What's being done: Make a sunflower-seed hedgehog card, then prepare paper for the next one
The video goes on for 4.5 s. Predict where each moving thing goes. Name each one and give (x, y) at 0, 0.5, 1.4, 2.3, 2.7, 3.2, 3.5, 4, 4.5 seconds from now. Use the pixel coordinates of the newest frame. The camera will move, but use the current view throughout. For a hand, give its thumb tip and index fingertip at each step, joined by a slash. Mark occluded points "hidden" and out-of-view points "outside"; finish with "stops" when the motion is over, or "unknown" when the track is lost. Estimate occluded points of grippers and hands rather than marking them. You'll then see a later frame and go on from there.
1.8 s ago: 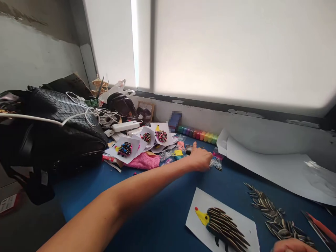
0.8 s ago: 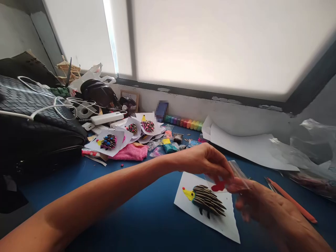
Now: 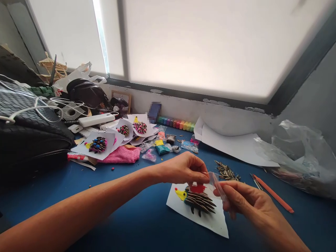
small clear bag of red clay: (209, 186) (218, 177) (234, 174) (225, 175) (224, 173) (227, 178) stops
left hand: (217, 184)/(206, 186) (225, 176)/(217, 177) (244, 188)/(226, 185) (224, 165)/(217, 177) (222, 163)/(216, 174) (228, 187)/(228, 183) (225, 172)/(220, 182) (220, 179)/(218, 181) (218, 179)/(220, 180)
right hand: (222, 185)/(212, 188) (225, 181)/(219, 188) (228, 182)/(231, 193) (238, 175)/(244, 187) (238, 180)/(232, 174) (229, 178)/(221, 178) (228, 179)/(220, 177) (222, 184)/(219, 185) (226, 179)/(218, 182)

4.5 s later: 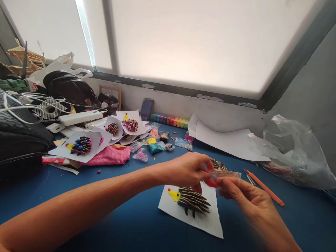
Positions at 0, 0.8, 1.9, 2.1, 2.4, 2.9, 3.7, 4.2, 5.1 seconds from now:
left hand: (213, 178)/(215, 179) (223, 174)/(215, 184) (221, 170)/(215, 184) (224, 174)/(214, 185) (221, 169)/(209, 180) (224, 176)/(212, 184) (219, 171)/(212, 182) (220, 165)/(211, 172) (221, 167)/(212, 183)
right hand: (221, 178)/(212, 181) (219, 180)/(210, 180) (222, 179)/(209, 176) (222, 178)/(210, 178) (221, 181)/(210, 173) (220, 182)/(210, 177) (221, 182)/(212, 177) (220, 184)/(211, 177) (223, 180)/(211, 173)

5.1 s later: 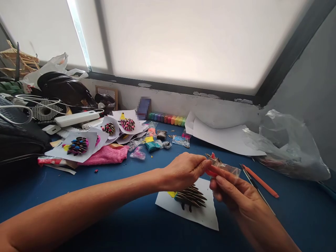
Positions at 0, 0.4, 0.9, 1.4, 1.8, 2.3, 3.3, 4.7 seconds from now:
small clear bag of red clay: (221, 169) (224, 169) (223, 169) (214, 171) (216, 173) (213, 171) (212, 165) (217, 167)
left hand: (215, 161)/(207, 178) (217, 162)/(201, 178) (219, 160)/(205, 174) (213, 155)/(209, 166) (214, 157)/(209, 169) (213, 156)/(208, 166) (208, 148)/(206, 158) (217, 153)/(211, 153)
right hand: (217, 174)/(206, 168) (222, 174)/(210, 169) (219, 175)/(211, 172) (211, 181)/(199, 172) (212, 180)/(201, 173) (212, 180)/(201, 169) (217, 174)/(211, 172) (213, 176)/(215, 176)

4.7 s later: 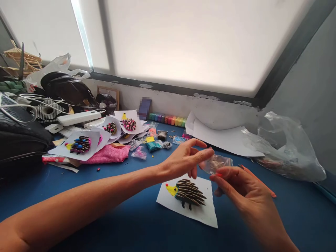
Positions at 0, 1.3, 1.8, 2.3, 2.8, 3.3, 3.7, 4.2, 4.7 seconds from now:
small clear bag of red clay: (216, 165) (184, 126) (185, 154) (181, 148) stops
small piece of red clay: (214, 175) hidden hidden (214, 173) (209, 189) hidden hidden hidden (205, 185)
left hand: (217, 152)/(210, 153) (180, 135)/(185, 120) (188, 149)/(187, 141) (203, 165)/(203, 172) (215, 185)/(207, 196) (212, 178)/(207, 197) (211, 169)/(220, 194) (210, 173)/(218, 196) (208, 184)/(214, 195)
right hand: (213, 174)/(214, 175) (223, 166)/(221, 164) (220, 167)/(221, 183) (213, 176)/(212, 175) (206, 186)/(209, 181) (204, 181)/(204, 173) (203, 184)/(204, 170) (202, 187)/(202, 167) (211, 179)/(207, 176)

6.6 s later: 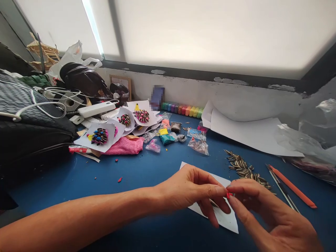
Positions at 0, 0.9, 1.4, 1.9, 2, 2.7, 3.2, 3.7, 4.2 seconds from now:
small clear bag of red clay: (198, 146) (198, 146) (198, 146) (200, 147) (202, 147) (242, 176) (262, 183) (261, 173) (263, 185)
small piece of red clay: (228, 195) hidden hidden hidden hidden hidden (168, 160) stops
left hand: (232, 193)/(232, 205) (181, 153)/(189, 153) (179, 146)/(181, 149) (195, 142)/(194, 137) (196, 141)/(197, 134) (235, 168)/(234, 160) (280, 206)/(257, 196) (271, 187)/(254, 186) (292, 193)/(257, 176)
right hand: (230, 195)/(230, 197) (230, 194)/(222, 183) unknown

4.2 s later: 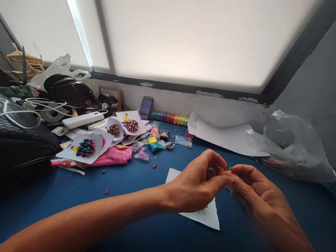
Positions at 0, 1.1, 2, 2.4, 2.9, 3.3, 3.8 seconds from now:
small clear bag of red clay: (229, 179) (229, 188) (219, 168) (217, 170) (218, 172) (216, 172) (213, 171)
left hand: (245, 181)/(225, 172) (234, 176)/(223, 178) (223, 164)/(210, 160) (224, 167)/(211, 159) (223, 167)/(210, 165) (233, 175)/(211, 169) (222, 169)/(207, 166)
right hand: (229, 174)/(230, 172) (229, 174)/(227, 177) (223, 180)/(222, 178) (220, 182)/(222, 186) (223, 179)/(226, 177) (224, 180)/(224, 177) (226, 183)/(218, 178)

